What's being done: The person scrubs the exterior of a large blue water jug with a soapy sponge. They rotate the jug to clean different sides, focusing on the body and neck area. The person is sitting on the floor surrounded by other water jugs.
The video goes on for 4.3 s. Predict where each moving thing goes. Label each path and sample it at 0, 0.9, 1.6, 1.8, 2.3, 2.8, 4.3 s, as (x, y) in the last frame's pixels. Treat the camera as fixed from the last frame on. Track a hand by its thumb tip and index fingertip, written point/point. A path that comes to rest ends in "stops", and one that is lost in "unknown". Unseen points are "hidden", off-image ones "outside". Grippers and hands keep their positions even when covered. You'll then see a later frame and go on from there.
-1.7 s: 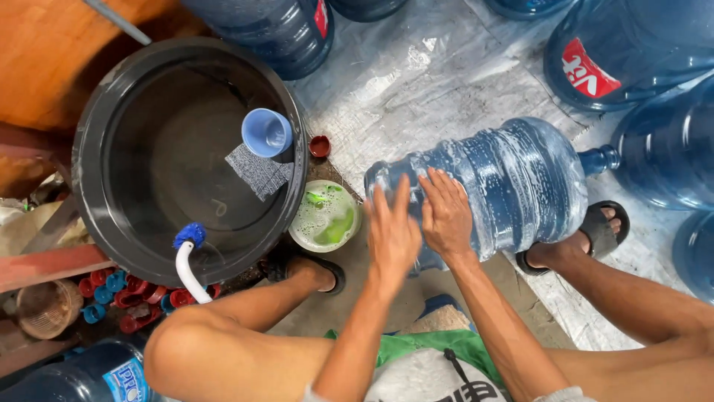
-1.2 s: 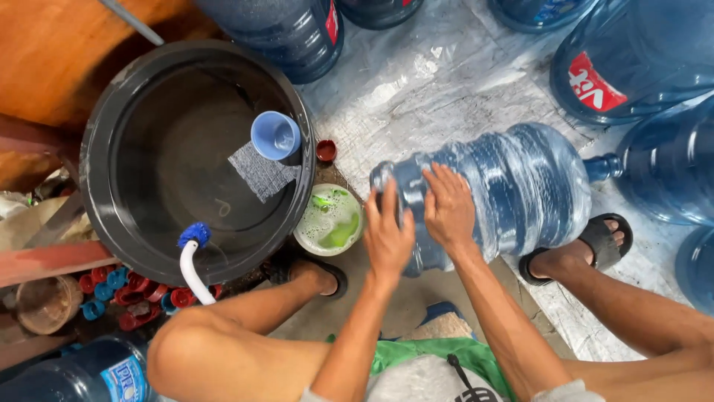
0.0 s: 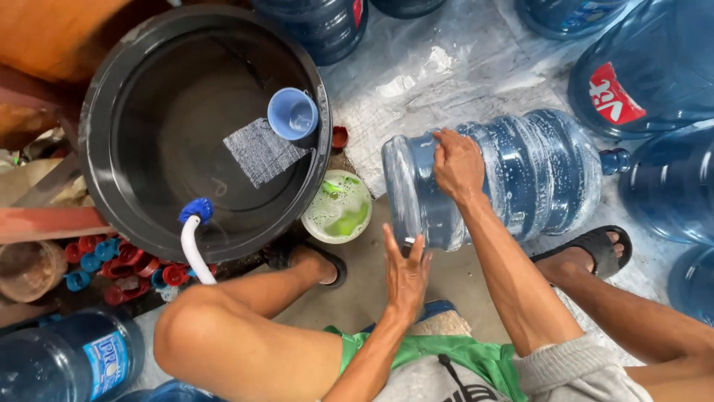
large soapy blue water jug: (494, 182) (496, 191) (498, 203) (501, 216) (500, 221) (502, 225) (511, 210)
dark scrubbing sponge: (408, 246) (395, 202) (387, 235) (389, 170) (398, 161) (402, 161) (412, 176)
left hand: (426, 253)/(423, 234) (405, 201)/(383, 170) (395, 232)/(373, 210) (410, 170)/(384, 154) (413, 169)/(393, 148) (417, 173)/(400, 152) (422, 186)/(405, 149)
right hand: (437, 146)/(432, 135) (442, 164)/(437, 149) (452, 199)/(448, 178) (453, 228)/(449, 205) (452, 245)/(450, 220) (454, 249)/(451, 225) (450, 205)/(445, 183)

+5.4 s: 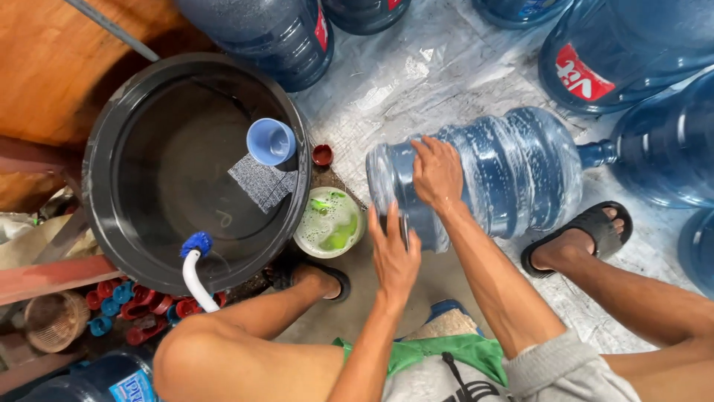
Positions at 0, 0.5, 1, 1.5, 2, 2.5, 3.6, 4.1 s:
large soapy blue water jug: (480, 179) (476, 185) (471, 178) (470, 185) (483, 210) (483, 199) (479, 185) (485, 196)
dark scrubbing sponge: (394, 227) (379, 213) (378, 207) (370, 208) (374, 180) (380, 149) (372, 177) hidden
left hand: (410, 233)/(393, 201) (401, 215)/(370, 186) (402, 208)/(363, 179) (397, 213)/(360, 182) (391, 186)/(362, 163) (390, 159)/(383, 143) (386, 181)/(364, 153) (405, 204)/(393, 171)
right hand: (417, 156)/(413, 144) (495, 170)/(499, 145) (595, 147)/(585, 158) (591, 166)/(572, 168) (549, 165)/(570, 151) (428, 205)/(428, 181) (423, 175)/(423, 156) (428, 203)/(428, 179)

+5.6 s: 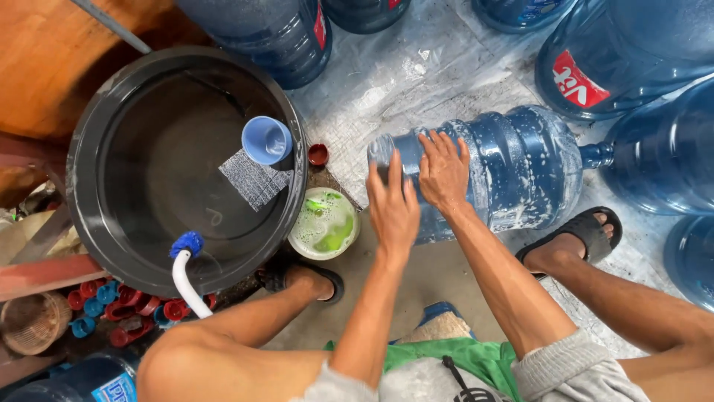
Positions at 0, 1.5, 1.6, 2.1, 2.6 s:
large soapy blue water jug: (480, 175) (476, 177) (476, 181) (474, 189) (476, 203)
dark scrubbing sponge: (385, 176) (386, 207) (382, 190) (388, 215) (378, 233)
left hand: (406, 180)/(396, 149) (411, 210)/(377, 178) (410, 198)/(379, 163) (410, 219)/(376, 183) (407, 234)/(360, 205)
right hand: (425, 155)/(420, 138) (419, 154)/(417, 138) (418, 160)/(418, 139) (594, 175)/(594, 182) (589, 177)/(585, 183)

